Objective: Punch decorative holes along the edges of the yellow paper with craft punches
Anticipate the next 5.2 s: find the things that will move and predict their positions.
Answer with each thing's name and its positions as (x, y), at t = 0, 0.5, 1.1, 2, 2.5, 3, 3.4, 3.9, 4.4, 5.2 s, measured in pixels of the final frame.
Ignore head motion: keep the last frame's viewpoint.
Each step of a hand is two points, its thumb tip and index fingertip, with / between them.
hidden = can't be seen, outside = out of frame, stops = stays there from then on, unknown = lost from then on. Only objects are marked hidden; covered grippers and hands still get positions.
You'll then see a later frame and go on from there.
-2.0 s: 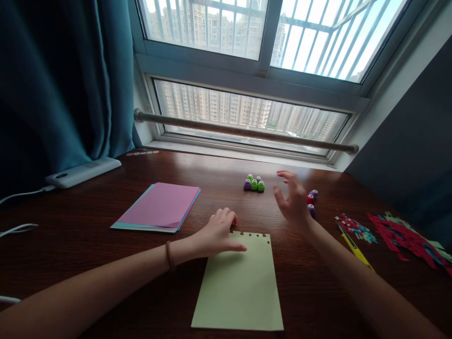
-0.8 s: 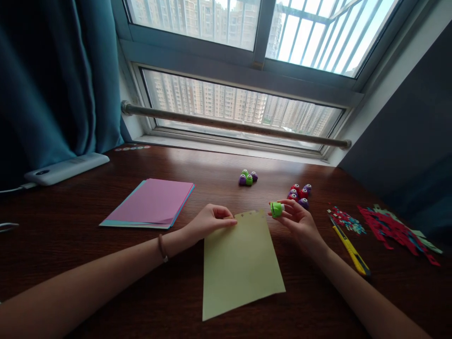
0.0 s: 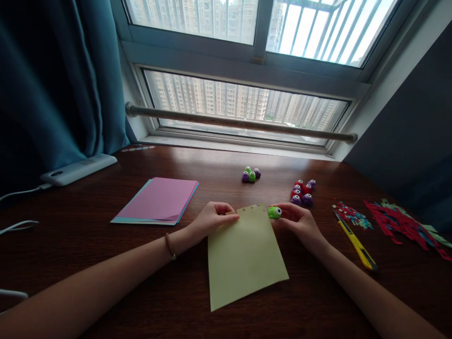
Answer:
yellow paper sheet: (245, 255) (245, 255) (245, 256) (243, 259) (244, 261) (243, 264) (243, 265) (244, 270) stops
green craft punch: (275, 213) (273, 214) (273, 215) (267, 223) (266, 225) (264, 228) (265, 228) (269, 230) (268, 230) (263, 233)
left hand: (241, 218)/(235, 219) (241, 218)/(236, 220) (241, 218)/(234, 221) (241, 221)/(235, 224) (241, 222)/(235, 225) (241, 225)/(235, 226) (240, 226)/(234, 225) (267, 266)/(275, 221) (271, 263)/(274, 220) (271, 266)/(272, 226)
right hand: (277, 221)/(275, 208) (275, 222)/(274, 209) (275, 223)/(272, 209) (272, 230)/(267, 218) (270, 233)/(266, 221) (268, 234)/(264, 222) (268, 235)/(266, 222) (277, 213)/(272, 206) (271, 195)/(268, 193) (255, 197)/(255, 194)

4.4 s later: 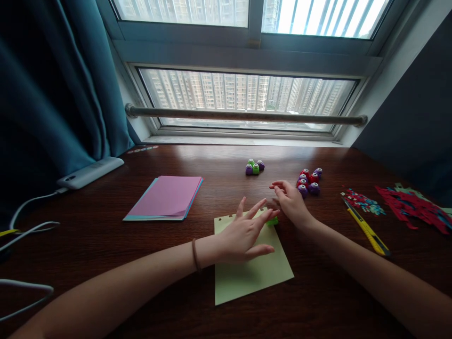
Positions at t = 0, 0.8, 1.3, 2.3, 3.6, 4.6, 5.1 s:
yellow paper sheet: (251, 262) (251, 263) (251, 264) (250, 261) (250, 261) (243, 256) (242, 252)
green craft punch: (273, 220) (269, 224) (270, 222) (273, 219) (302, 197) stops
left hand: (278, 253)/(279, 211) (278, 256)/(277, 216) (278, 254)/(275, 218) (272, 256)/(277, 212) (267, 254)/(272, 211) (264, 257)/(281, 236) (264, 256)/(278, 237)
right hand: (275, 186)/(271, 185) (259, 189)/(259, 187) (257, 188)/(259, 189) (259, 182)/(257, 183) (303, 200)/(302, 194) (273, 221)/(275, 223) (304, 191)/(304, 191)

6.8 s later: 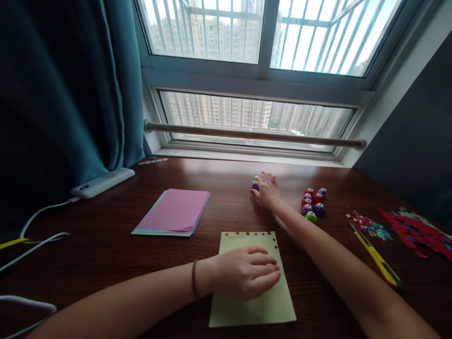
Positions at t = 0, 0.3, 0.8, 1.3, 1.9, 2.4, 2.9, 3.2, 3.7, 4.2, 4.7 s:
yellow paper sheet: (251, 278) (250, 279) (254, 275) (258, 267) (258, 267) (257, 268) (257, 268) (257, 267) (257, 266) stops
purple craft punch: (255, 186) (254, 187) (276, 208) (290, 231) (288, 236) (287, 237) (286, 237) (283, 241) (280, 242) stops
left hand: (269, 286)/(280, 276) (266, 265)/(271, 253) (271, 296)/(261, 232) (270, 278)/(262, 228) stops
right hand: (254, 190)/(257, 180) (252, 189)/(254, 183) (274, 214)/(276, 199) (290, 238)/(287, 227) (288, 245)/(285, 231) (288, 245)/(284, 232) (287, 245)/(283, 232) (287, 249)/(283, 236) (285, 248)/(279, 238) (286, 250)/(281, 238) (280, 266)/(280, 238)

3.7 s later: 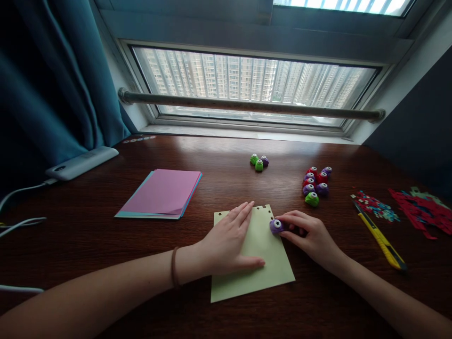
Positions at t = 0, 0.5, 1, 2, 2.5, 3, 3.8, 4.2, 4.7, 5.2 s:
purple craft punch: (276, 226) (277, 226) (275, 227) (277, 227) (278, 227) (303, 199) stops
right hand: (281, 232)/(275, 221) (281, 234)/(277, 221) (274, 251)/(276, 221) (275, 241)/(275, 229) (283, 232)/(277, 221) (304, 202)/(305, 196) (289, 235)/(284, 236) (286, 231)/(285, 230) (287, 229)/(289, 231) (309, 200)/(308, 197)

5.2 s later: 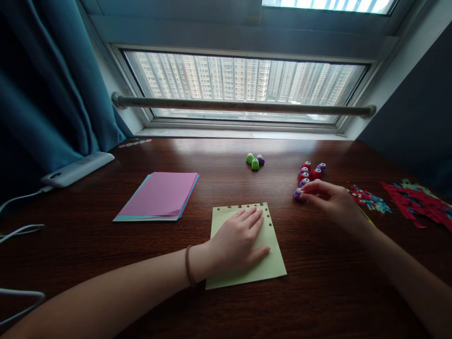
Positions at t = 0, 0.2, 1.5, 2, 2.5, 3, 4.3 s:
green craft punch: (255, 165) (255, 165) (255, 165) (257, 164) (295, 196) (349, 162) (385, 197)
left hand: (268, 251)/(266, 218) (268, 250)/(267, 218) (268, 249)/(268, 219) (266, 249)/(268, 220) (265, 246)/(268, 219) (264, 244)/(267, 218) (264, 243)/(267, 218)
right hand: (303, 196)/(303, 193) (351, 175)/(350, 169) (262, 170)/(267, 171) (254, 166)/(258, 167) (294, 199)/(292, 193) (351, 160)/(339, 164) (385, 194)/(375, 195)

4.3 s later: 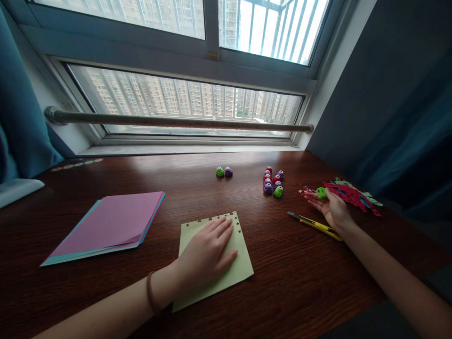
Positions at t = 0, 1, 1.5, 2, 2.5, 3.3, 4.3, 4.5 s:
green craft punch: (321, 193) (310, 176) (280, 180) (280, 187) (282, 185) (249, 224) (246, 228) (245, 227)
left hand: (234, 251)/(237, 226) (234, 251)/(237, 226) (235, 251)/(238, 227) (234, 251)/(237, 227) (235, 253)/(236, 223) (236, 246)/(227, 217) stops
right hand: (323, 191)/(317, 193) (311, 170)/(305, 170) (282, 177)/(279, 181) (284, 186)/(280, 191) (284, 183)/(280, 187) (253, 229)/(249, 221) (248, 234)/(248, 227) (248, 232)/(248, 226)

